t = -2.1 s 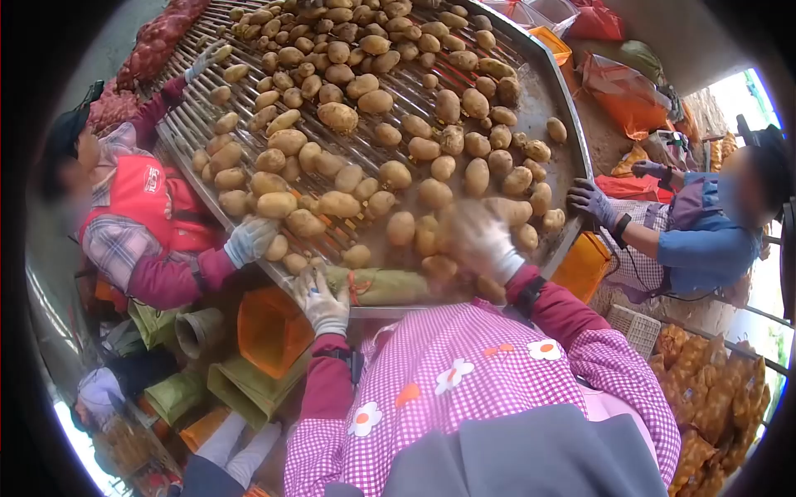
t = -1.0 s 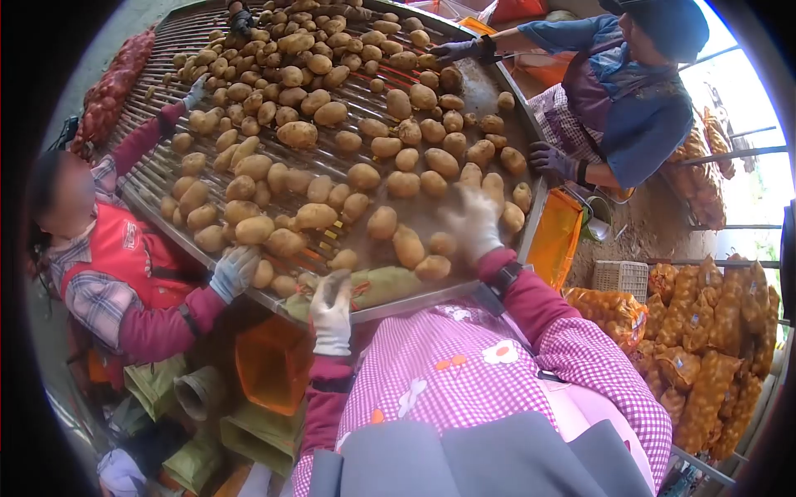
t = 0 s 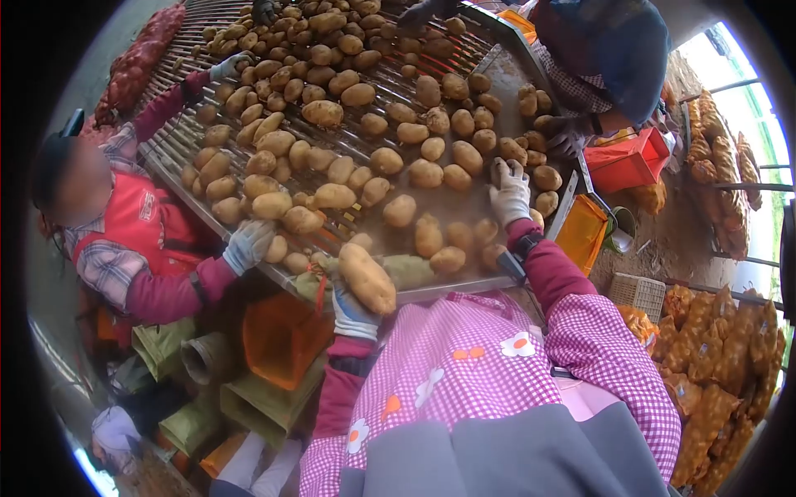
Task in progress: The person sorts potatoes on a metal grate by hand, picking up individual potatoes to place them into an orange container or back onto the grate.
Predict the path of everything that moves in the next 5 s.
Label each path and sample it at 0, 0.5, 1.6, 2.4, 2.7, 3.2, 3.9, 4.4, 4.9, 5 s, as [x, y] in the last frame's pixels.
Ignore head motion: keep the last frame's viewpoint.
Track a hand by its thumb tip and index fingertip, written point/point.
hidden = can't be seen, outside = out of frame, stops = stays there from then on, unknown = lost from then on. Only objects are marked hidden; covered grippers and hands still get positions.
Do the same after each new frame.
orange container: [285, 338] [285, 338] [285, 338] [285, 338] [285, 338] [281, 336] [268, 340] stops
long potato: [367, 277] [375, 302] [303, 358] [261, 377] [249, 373] hidden hidden hidden hidden hidden
oblong potato: [428, 235] [401, 268] [338, 295] [259, 348] hidden hidden hidden hidden hidden hidden
oval yellow potato: [335, 196] [335, 196] [335, 196] [335, 196] [335, 196] [335, 196] [335, 196] [311, 204] [287, 212] [299, 216]
left hand: [338, 266]/[359, 253] [397, 289]/[395, 270] [307, 315]/[326, 299] [253, 379]/[261, 362] [240, 377]/[248, 356] [286, 361]/[282, 358] [294, 298]/[290, 290] [326, 271]/[317, 263] [300, 224]/[278, 205] [306, 222]/[289, 209]
right hand: [491, 186]/[499, 160] [413, 237]/[429, 208] [303, 314]/[294, 286] [406, 297]/[405, 288] [402, 302]/[403, 293] [401, 305]/[401, 296] [415, 185]/[419, 152] [366, 229]/[347, 216] [480, 193]/[459, 193] [478, 176]/[443, 186]

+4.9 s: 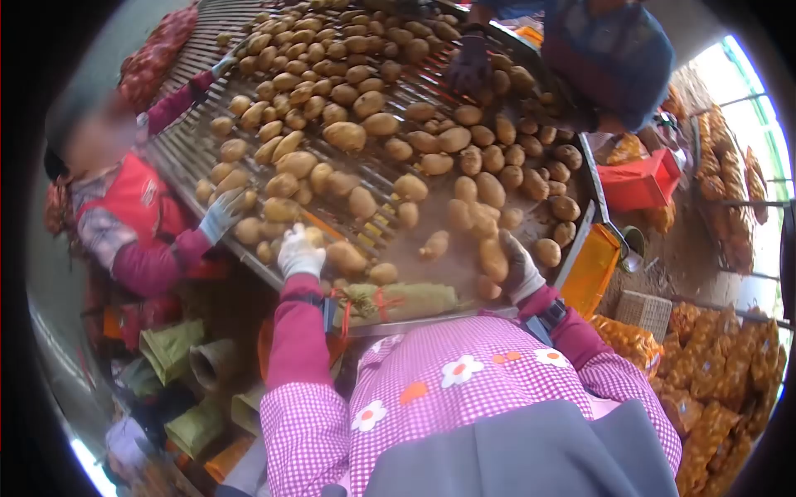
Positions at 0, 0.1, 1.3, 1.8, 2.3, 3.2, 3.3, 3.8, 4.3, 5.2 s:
oval yellow potato: [310, 237] [323, 243] [322, 317] [334, 350] [265, 431] hidden hidden hidden hidden hidden
knobby potato: [493, 256] [485, 253] [349, 291] [347, 334] [264, 413] hidden hidden hidden hidden hidden
small oval potato: hidden hidden hidden [379, 235] [379, 235] [363, 242] [323, 279] [288, 379] hidden hidden
left hand: [323, 250]/[301, 230] [330, 249]/[313, 235] [296, 316]/[329, 289] [303, 361]/[332, 336] [256, 442]/[258, 419] [278, 378]/[284, 368] [275, 369]/[290, 358] [267, 380]/[279, 372] [292, 317]/[274, 306] [343, 300]/[324, 287]
right hand: [506, 230]/[485, 228] [505, 214]/[470, 222] [426, 198]/[425, 189] [385, 257]/[373, 223] [382, 251]/[372, 218] [365, 255]/[363, 225] [323, 296]/[324, 265] [350, 320]/[346, 299] [373, 295]/[369, 275] [290, 225]/[280, 211]

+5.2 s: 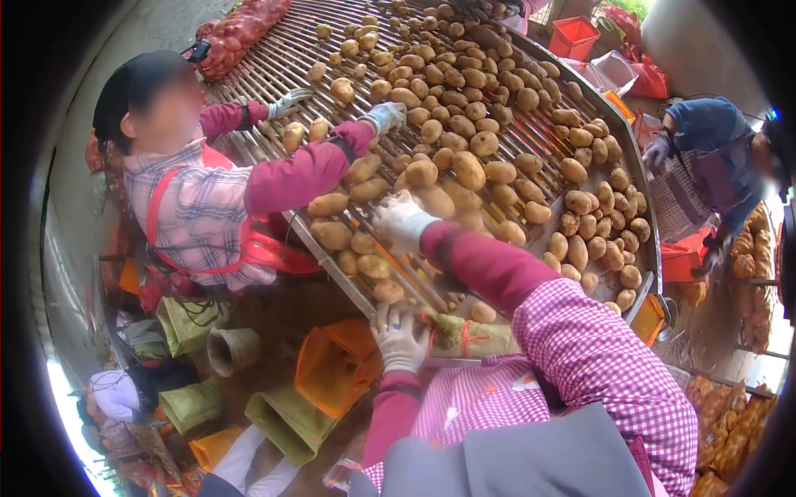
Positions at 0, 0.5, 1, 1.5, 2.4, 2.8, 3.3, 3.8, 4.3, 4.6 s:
large brown potato: [435, 201] [435, 201] [435, 201] [479, 313] [411, 361] [325, 426] hidden hidden hidden hidden
rough yellow potato: hidden [459, 261] [429, 275] [434, 269] [439, 362] [403, 409] [350, 393] [314, 410] hidden hidden
brown oval potato: hidden hidden hidden hidden hidden [426, 268] [426, 270] [425, 271] [426, 270] [395, 278]
left hand: [428, 328]/[411, 311] [428, 326]/[409, 309] [428, 327]/[409, 310] [424, 296]/[452, 286] [396, 338]/[428, 324] [348, 406]/[377, 388] [303, 402]/[316, 384] [285, 427]/[284, 413] [369, 377]/[366, 378] [369, 392]/[370, 388]
right hand: [391, 242]/[381, 225] [488, 271]/[495, 254] [472, 214]/[469, 188] [470, 290]/[454, 265] [431, 281]/[428, 247] [435, 284]/[416, 253] [437, 282]/[414, 253] [435, 283]/[412, 253] [435, 282]/[412, 251] [405, 291]/[379, 261]

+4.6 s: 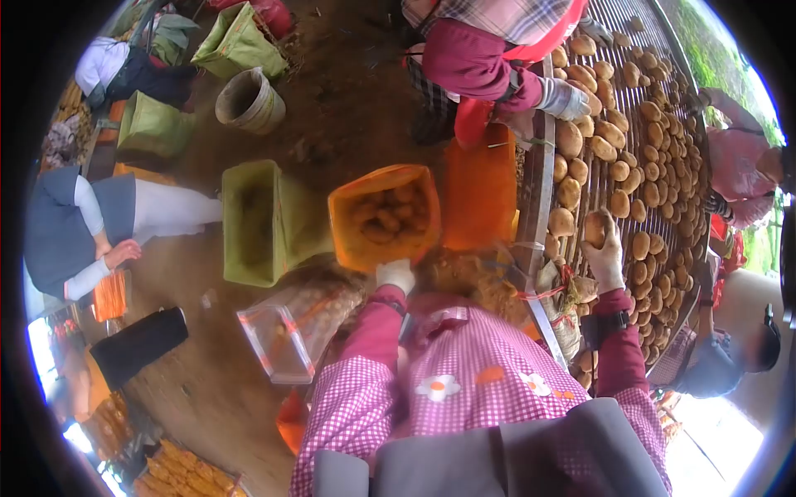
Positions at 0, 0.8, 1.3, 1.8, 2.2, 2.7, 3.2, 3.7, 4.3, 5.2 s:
orange container: [384, 219] [390, 218] [414, 236] [432, 230] stops
large tan potato: hidden hidden [594, 295] [592, 292] [607, 283] [594, 329] [616, 348] [600, 333] [577, 313] [403, 216]
tan oval potato: hidden hidden hidden [610, 375] [610, 375] [610, 375] [620, 345] [605, 317] [590, 286] [384, 209]
left hand: [408, 271]/[405, 266] [403, 267]/[401, 265] [428, 260]/[418, 248] [586, 302]/[597, 278] [616, 290]/[610, 271] [609, 299]/[605, 318] [636, 330]/[629, 338] [622, 312]/[609, 312] [584, 273]/[596, 283] [363, 216]/[377, 209]
right hand: [587, 243]/[602, 207] [550, 301]/[555, 283] [590, 334]/[612, 312] [638, 385]/[641, 384] [589, 379]/[599, 374] [623, 344]/[635, 334] [653, 321]/[654, 313] [640, 268]/[650, 252] [624, 336]/[640, 319] [612, 349]/[625, 337]

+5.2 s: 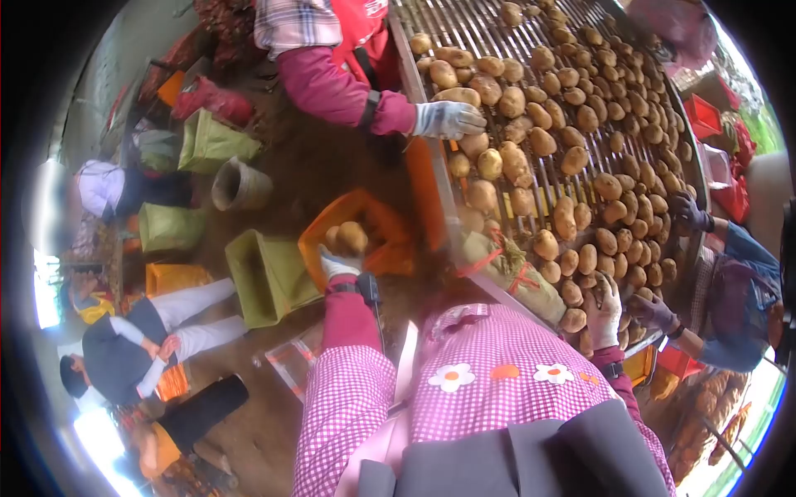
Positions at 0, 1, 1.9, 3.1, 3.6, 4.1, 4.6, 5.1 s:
large oblong potato: hidden [536, 173] [571, 289] [527, 291] [523, 287] [480, 288] [365, 292] [349, 272]
plump tan potato: hidden hidden hidden [549, 265] [544, 259] [503, 259] [370, 268] hidden
blemished potato: hidden hidden hidden hidden hidden hidden [618, 281] [555, 313]
left hand: [316, 248]/[331, 239] [541, 192]/[553, 172] [577, 256]/[586, 276] [536, 260]/[547, 264] [525, 246]/[547, 253] [466, 264]/[491, 269] [356, 266]/[369, 263] [333, 258]/[349, 257]
right hand: [589, 294]/[598, 275] [602, 352]/[610, 346] [612, 327]/[602, 318] [591, 242]/[599, 218] [638, 221]/[651, 208] [642, 234]/[657, 225] [644, 265]/[620, 253] [572, 284]/[553, 284]

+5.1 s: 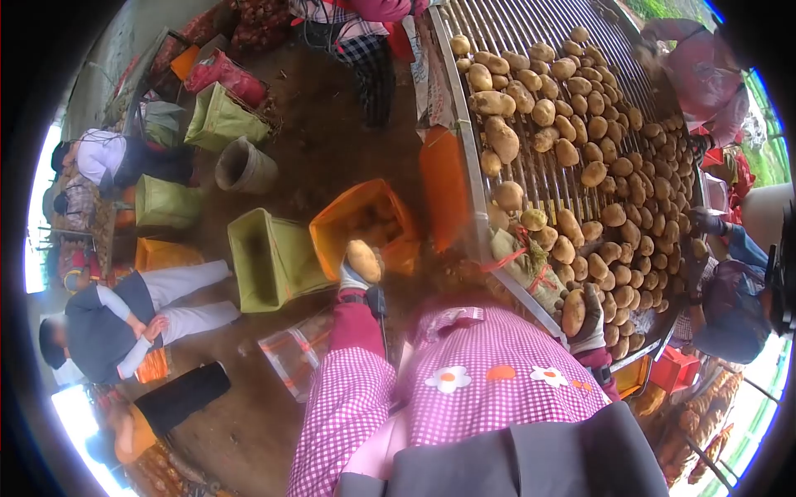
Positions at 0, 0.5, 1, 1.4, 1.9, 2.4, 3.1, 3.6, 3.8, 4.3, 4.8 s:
blemished potato: [573, 312] [548, 310] [515, 256] [520, 262] [496, 273] [458, 265] hidden hidden hidden hidden hidden
small greenish potato: [534, 220] [534, 220] [534, 220] [534, 220] [534, 220] [532, 211] [512, 240] [457, 278] [450, 287] [289, 271] hidden
left hand: [348, 246]/[365, 246] [330, 228]/[345, 239] [492, 250]/[508, 242] [521, 281]/[519, 242] [497, 291]/[501, 260] [424, 244]/[455, 241] [389, 224]/[413, 226] [443, 232]/[471, 256] [437, 234]/[472, 250] [286, 262]/[287, 260] [330, 198]/[325, 200]
right hand: [591, 286]/[572, 285] [561, 290]/[549, 284] [502, 276]/[518, 231] [541, 281]/[549, 249] [549, 264]/[543, 250] [533, 227]/[536, 209] [508, 260]/[510, 229] [511, 250]/[506, 223] [484, 255]/[482, 223] [500, 286]/[506, 251] [507, 288]/[513, 254]

